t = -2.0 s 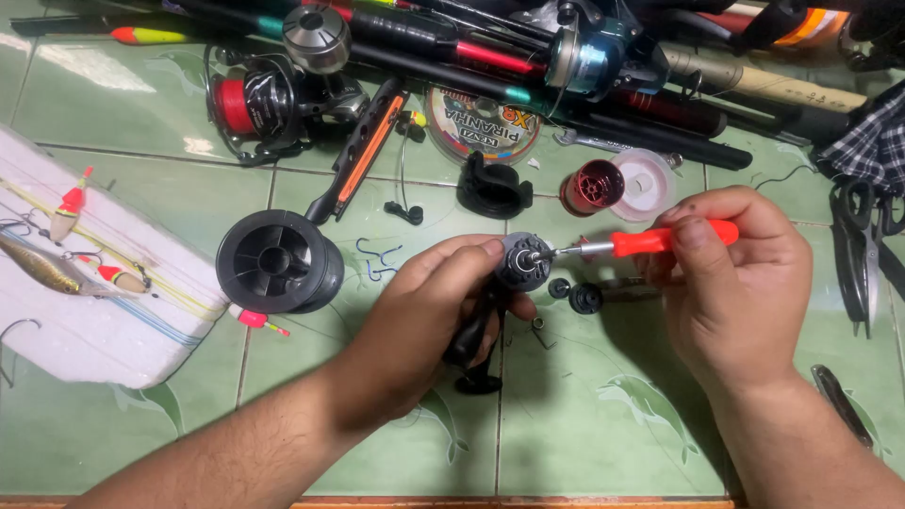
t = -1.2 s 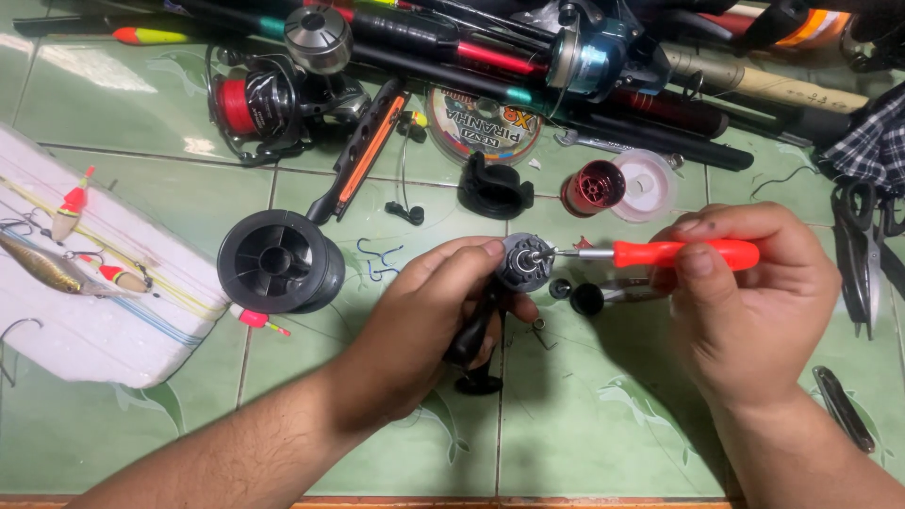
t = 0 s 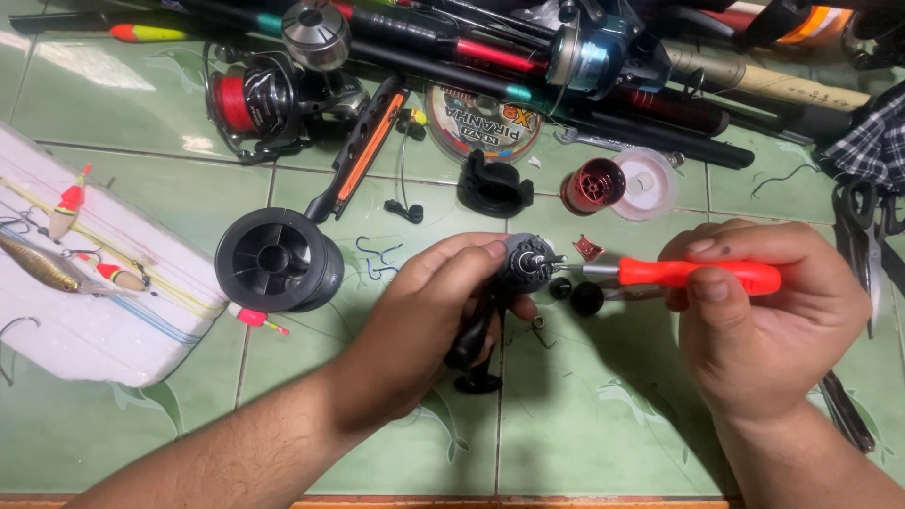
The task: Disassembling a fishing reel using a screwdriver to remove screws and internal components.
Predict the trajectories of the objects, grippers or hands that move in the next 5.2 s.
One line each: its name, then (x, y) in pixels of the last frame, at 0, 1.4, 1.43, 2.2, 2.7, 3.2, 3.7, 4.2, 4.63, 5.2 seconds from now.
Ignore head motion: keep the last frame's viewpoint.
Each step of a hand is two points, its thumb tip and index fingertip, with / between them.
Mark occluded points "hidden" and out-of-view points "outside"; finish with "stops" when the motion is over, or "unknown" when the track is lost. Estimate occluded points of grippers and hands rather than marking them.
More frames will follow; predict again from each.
red-handled screwdriver: (665, 273) (666, 270) (666, 269) (651, 268) (649, 263) (639, 258) (635, 257) (633, 259) (630, 263) (631, 267)
left hand: (488, 247)/(532, 251) (501, 261)/(534, 249) (501, 262)/(534, 250) (500, 264)/(536, 255) (497, 265)/(538, 257) (493, 263)/(535, 258) (490, 264)/(533, 255) (494, 252)/(533, 264) (503, 259)/(534, 263) (512, 266)/(534, 263)
right hand: (703, 274)/(718, 258) (722, 292)/(720, 255) (718, 289)/(719, 255) (684, 272)/(706, 254) (676, 265)/(695, 245) (658, 266)/(684, 246) (650, 269)/(679, 245) (647, 267)/(678, 251) (645, 271)/(677, 258) (646, 275)/(680, 265)

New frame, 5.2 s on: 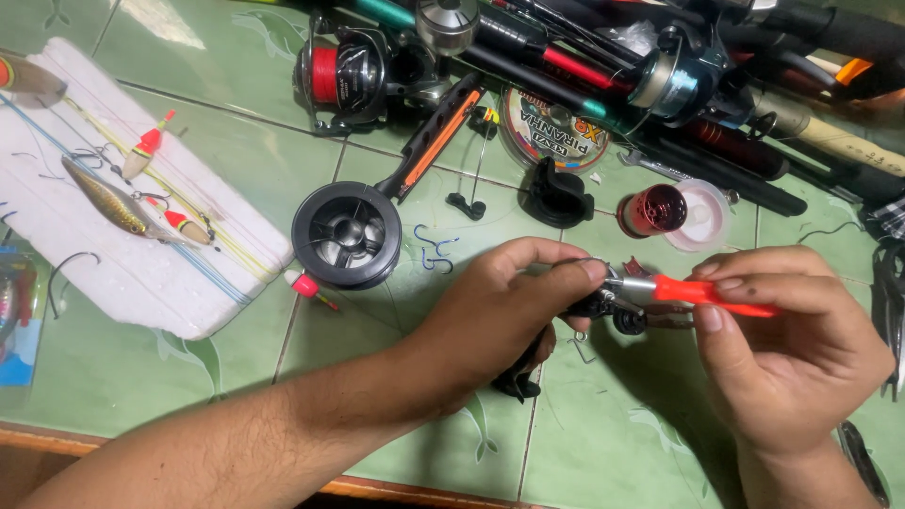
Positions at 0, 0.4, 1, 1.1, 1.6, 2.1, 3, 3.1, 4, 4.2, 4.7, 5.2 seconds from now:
red-handled screwdriver: (689, 291) (699, 296) (723, 308) (723, 312) (725, 313) (729, 316) (720, 183) (688, 165) (652, 212) stops
left hand: (585, 274)/(593, 273) (584, 273)/(592, 272) (585, 274)/(592, 269) (584, 275)/(595, 270) (587, 277)/(595, 272) (588, 279)/(595, 273) (567, 271)/(595, 270) (561, 269)/(596, 276) (578, 279)/(594, 266) stops
right hand: (702, 301)/(742, 297) (717, 303)/(760, 299) (749, 325)/(792, 303) (743, 329)/(789, 304) (747, 325)/(788, 305) (752, 325)/(793, 309) (755, 158)/(787, 93) (716, 134)/(742, 66) (659, 214)/(681, 136) (654, 214)/(675, 135) (651, 217)/(675, 138) (658, 221)/(683, 140)

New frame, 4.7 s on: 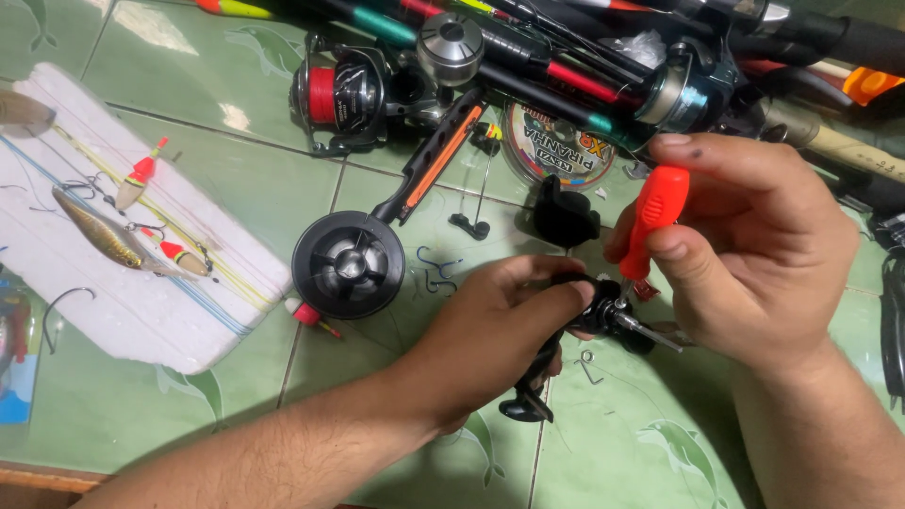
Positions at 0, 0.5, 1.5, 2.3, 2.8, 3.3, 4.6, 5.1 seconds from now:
red-handled screwdriver: (649, 233) (654, 235) (667, 246) (703, 239) (763, 231) (725, 239) (698, 238) (698, 230)
black fishing reel body with crank: (581, 315) (584, 314) (581, 310) (582, 309) (563, 295) stops
left hand: (579, 297)/(595, 282) (575, 291)/(597, 281) (569, 286)/(595, 286) (569, 285)/(595, 277) (542, 267)/(574, 289) (542, 255)/(576, 278) (544, 260)/(576, 279) (548, 264)/(576, 283)
right hand: (654, 234)/(679, 152) (661, 239)/(688, 154) (682, 262)/(713, 179) (729, 255)/(783, 159) (830, 239)/(896, 127) (755, 255)/(843, 161) (714, 259)/(793, 173) (739, 246)/(774, 164)

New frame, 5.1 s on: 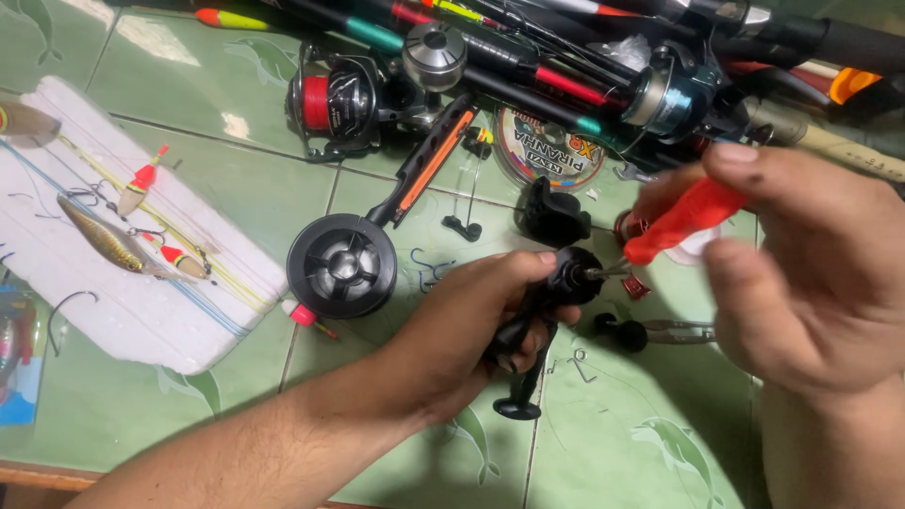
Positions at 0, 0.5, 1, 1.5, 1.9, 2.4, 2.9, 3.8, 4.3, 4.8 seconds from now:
red-handled screwdriver: (674, 226) (675, 242) (680, 268) (670, 282) (669, 280) (664, 261) (675, 261) (683, 260) (675, 319) (663, 339)
black fishing reel body with crank: (556, 290) (553, 290) (546, 281) (544, 281) (540, 274) (535, 265) (540, 263) (529, 259) (537, 288) (582, 331)
left hand: (536, 265)/(565, 283) (534, 260)/(557, 283) (531, 246)/(557, 287) (529, 262)/(553, 254) (524, 257)/(544, 244) (519, 249)/(537, 235) (523, 250)/(540, 231) (525, 263)/(523, 219) (556, 304)/(556, 254) (592, 367)/(589, 310)
right hand: (715, 240)/(741, 159) (715, 258)/(720, 191) (710, 310)/(692, 241) (679, 255)/(734, 286) (656, 303)/(675, 265) (664, 281)/(663, 241) (662, 278)/(688, 254) (669, 290)/(673, 255) (676, 350)/(686, 309) (674, 353)/(655, 347)

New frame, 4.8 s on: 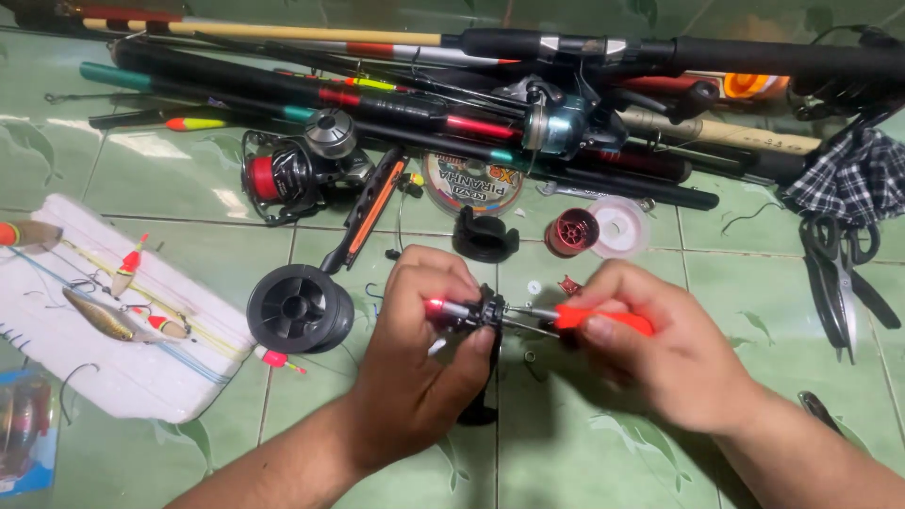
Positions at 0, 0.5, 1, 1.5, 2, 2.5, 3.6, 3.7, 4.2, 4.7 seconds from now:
red-handled screwdriver: (584, 318) (561, 304) (577, 314) (581, 320) (558, 310) (574, 325) (571, 321) stops
left hand: (486, 341)/(474, 294) (478, 319)/(469, 278) (490, 324)/(476, 283) (490, 342)/(476, 295) (477, 319)/(471, 276) (490, 337)/(476, 292) (474, 323)/(469, 278) (478, 326)/(469, 282) (482, 322)/(476, 275) (489, 331)/(477, 281)
right hand: (594, 328)/(579, 327) (578, 295)/(581, 294) (590, 345)/(582, 303) (593, 338)/(576, 321) (573, 313)/(561, 287) (578, 344)/(566, 327) (576, 343)/(568, 309) (584, 334)/(575, 314) (564, 322)/(570, 302) (569, 331)/(555, 319)

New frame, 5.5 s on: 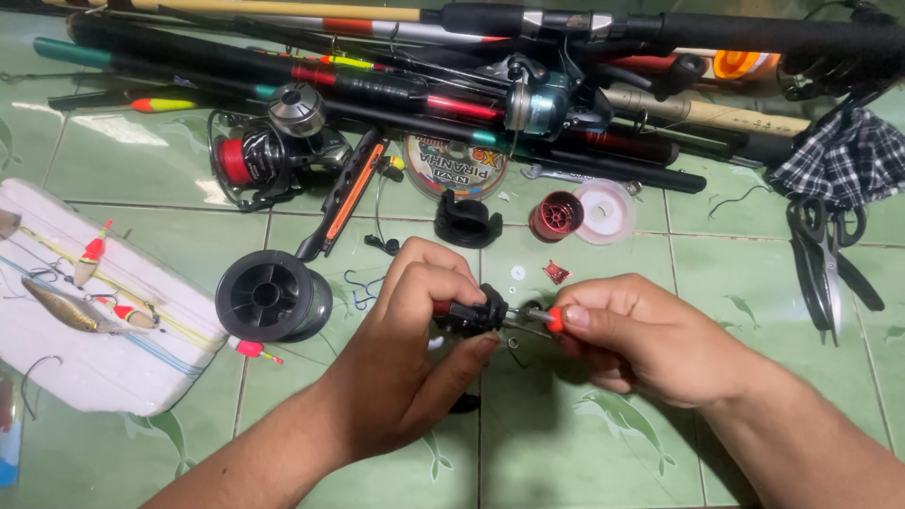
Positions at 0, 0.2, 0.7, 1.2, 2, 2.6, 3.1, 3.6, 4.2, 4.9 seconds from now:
red-handled screwdriver: (556, 320) (561, 320) (606, 263) (567, 306) (566, 301) (597, 300) (588, 308) (588, 307) (585, 315) (573, 328)
black fishing reel body with crank: (471, 315) (476, 321) (430, 255) (428, 258) (428, 258) (442, 271) (447, 283) stops
left hand: (487, 343)/(477, 296) (492, 348)/(481, 300) (434, 268)/(420, 227) (414, 249)/(428, 231) (414, 247)/(431, 231) (445, 274)/(460, 249) (466, 295)/(466, 253) (472, 307)/(466, 259) (468, 303)/(464, 260) (470, 305)/(458, 258)
right hand: (564, 315)/(578, 356) (576, 315)/(584, 355) (615, 289)/(610, 256) (564, 307)/(568, 305) (568, 308)/(572, 292) (610, 308)/(624, 290) (601, 316)/(607, 293) (601, 317)/(610, 293) (591, 328)/(608, 306) (571, 346)/(585, 327)

